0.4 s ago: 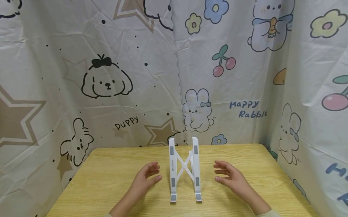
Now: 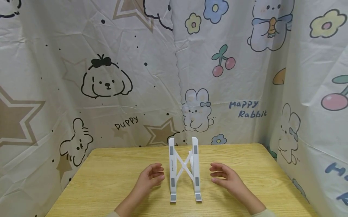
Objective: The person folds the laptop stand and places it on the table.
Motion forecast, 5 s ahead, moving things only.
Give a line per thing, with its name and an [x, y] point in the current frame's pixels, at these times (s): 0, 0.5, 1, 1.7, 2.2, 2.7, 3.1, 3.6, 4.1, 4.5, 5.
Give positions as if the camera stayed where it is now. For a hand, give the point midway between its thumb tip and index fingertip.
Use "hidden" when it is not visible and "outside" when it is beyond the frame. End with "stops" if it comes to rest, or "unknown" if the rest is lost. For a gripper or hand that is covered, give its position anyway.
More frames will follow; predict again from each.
left hand: [164, 168] [166, 167] [168, 167] [172, 170] [172, 170] [172, 171] [173, 170] [174, 170] [175, 170] [176, 170] [178, 168]
right hand: [210, 169] [206, 170] [202, 170] [198, 169] [197, 170] [197, 170] [195, 170] [194, 170] [192, 170] stops

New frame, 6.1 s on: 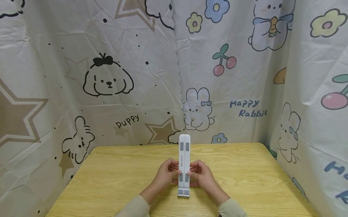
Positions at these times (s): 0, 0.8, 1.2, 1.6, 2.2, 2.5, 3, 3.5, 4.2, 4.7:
white folding laptop stand: [184, 166] [184, 166] [185, 166] [184, 166] [186, 166] [189, 166] [192, 167] [193, 168] [195, 169] [198, 170]
left hand: [180, 166] [180, 173] [180, 184] [180, 186] [180, 186] [180, 185] [180, 183] [184, 188] [183, 187] [181, 183]
right hand: [188, 168] [193, 159] [194, 143] [187, 136] [188, 137] [193, 138] [198, 140] [198, 138] [201, 142] [207, 146]

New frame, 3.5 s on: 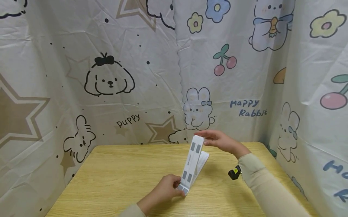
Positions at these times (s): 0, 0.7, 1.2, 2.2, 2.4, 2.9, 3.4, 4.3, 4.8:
white folding laptop stand: [193, 166] [195, 167] [198, 169] stops
left hand: [184, 186] [183, 186] [181, 181] [182, 178] [187, 174] [200, 157] [212, 150] stops
right hand: [198, 137] [201, 141] [207, 145] [210, 149] [211, 149] [218, 155] [225, 166] [224, 173] [225, 179]

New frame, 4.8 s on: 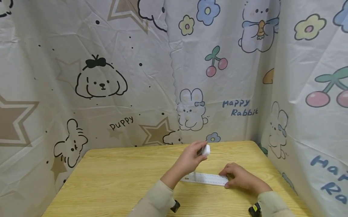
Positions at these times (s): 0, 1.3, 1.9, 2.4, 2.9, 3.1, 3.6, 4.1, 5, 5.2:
white folding laptop stand: [195, 170] [197, 169] [197, 170] [196, 170] [193, 170] [192, 170] [188, 170] [184, 170] stops
left hand: [206, 148] [204, 148] [203, 149] [201, 149] [198, 150] [196, 150] [192, 151] [188, 151] [183, 152] [180, 151]
right hand: [219, 178] [218, 185] [215, 185] [211, 187] [205, 189] [202, 190] [195, 192] [188, 192] [190, 187] [192, 179]

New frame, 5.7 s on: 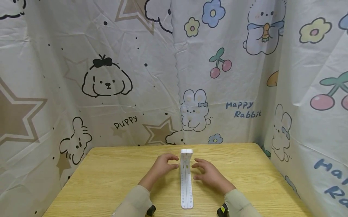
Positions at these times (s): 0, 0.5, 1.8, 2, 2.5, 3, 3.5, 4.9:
left hand: [179, 161] [181, 168] [182, 172] [182, 172] [182, 169] [182, 166] [181, 165] [183, 160]
right hand: [192, 170] [189, 169] [189, 171] [189, 171] [189, 168] [189, 167] [189, 166] [188, 160]

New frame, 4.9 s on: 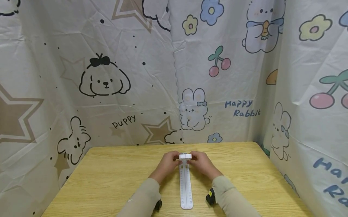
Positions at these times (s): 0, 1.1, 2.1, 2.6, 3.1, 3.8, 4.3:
white folding laptop stand: [185, 171] [185, 175] [185, 177] stops
left hand: [182, 159] [182, 163] [182, 167] stops
right hand: [187, 159] [186, 162] [186, 166] stops

